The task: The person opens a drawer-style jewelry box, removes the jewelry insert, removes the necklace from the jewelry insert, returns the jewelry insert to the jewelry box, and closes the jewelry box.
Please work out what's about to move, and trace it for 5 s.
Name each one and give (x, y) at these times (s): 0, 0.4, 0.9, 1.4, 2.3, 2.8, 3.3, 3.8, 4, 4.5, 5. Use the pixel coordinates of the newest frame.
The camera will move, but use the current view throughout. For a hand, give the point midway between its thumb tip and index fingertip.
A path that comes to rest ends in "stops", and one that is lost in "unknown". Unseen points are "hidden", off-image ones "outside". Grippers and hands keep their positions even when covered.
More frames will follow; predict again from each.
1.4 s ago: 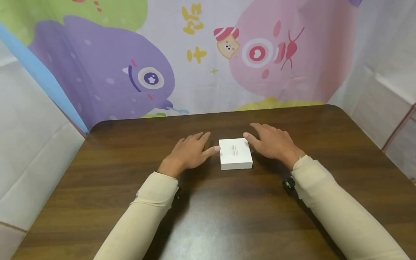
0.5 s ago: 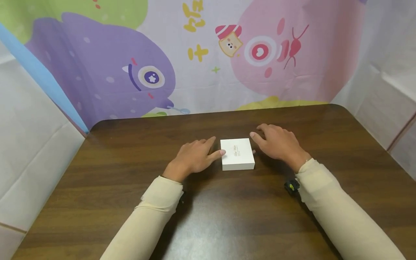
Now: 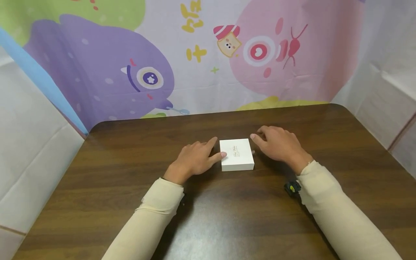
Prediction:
left hand: (219, 145) (221, 147) (226, 147) stops
right hand: (250, 134) (251, 137) (249, 139) (250, 140) (248, 143) (249, 143) (247, 146) (249, 152) (250, 152) (254, 151) (257, 151)

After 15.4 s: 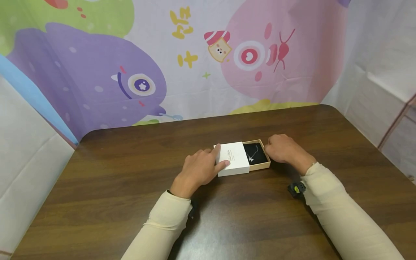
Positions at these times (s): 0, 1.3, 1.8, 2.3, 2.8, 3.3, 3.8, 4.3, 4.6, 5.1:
right hand: (263, 146) (266, 145) (267, 145) (269, 145) stops

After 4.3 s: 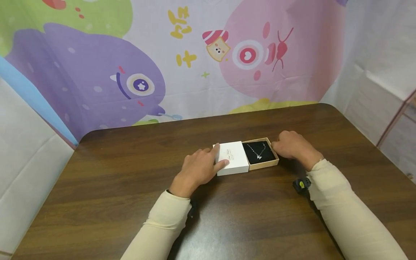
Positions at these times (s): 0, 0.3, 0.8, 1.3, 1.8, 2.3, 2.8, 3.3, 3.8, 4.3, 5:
right hand: (272, 146) (272, 145) (271, 143) (269, 143) (270, 144) (269, 144) (268, 145) (266, 145) (264, 146) stops

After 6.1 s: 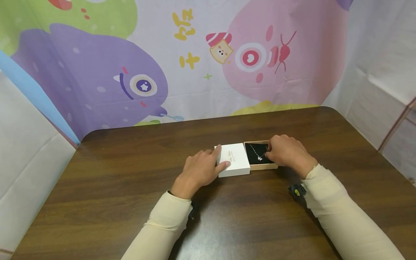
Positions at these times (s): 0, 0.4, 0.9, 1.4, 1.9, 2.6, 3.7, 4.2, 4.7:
black jewelry insert with silver necklace: (261, 154) (261, 154) (261, 154) (261, 153) (261, 152) (261, 151) (261, 146) (259, 142) (258, 141)
right hand: (263, 153) (264, 156) (265, 156) (265, 155) (266, 152) (266, 150) (265, 143) (264, 140) (263, 139)

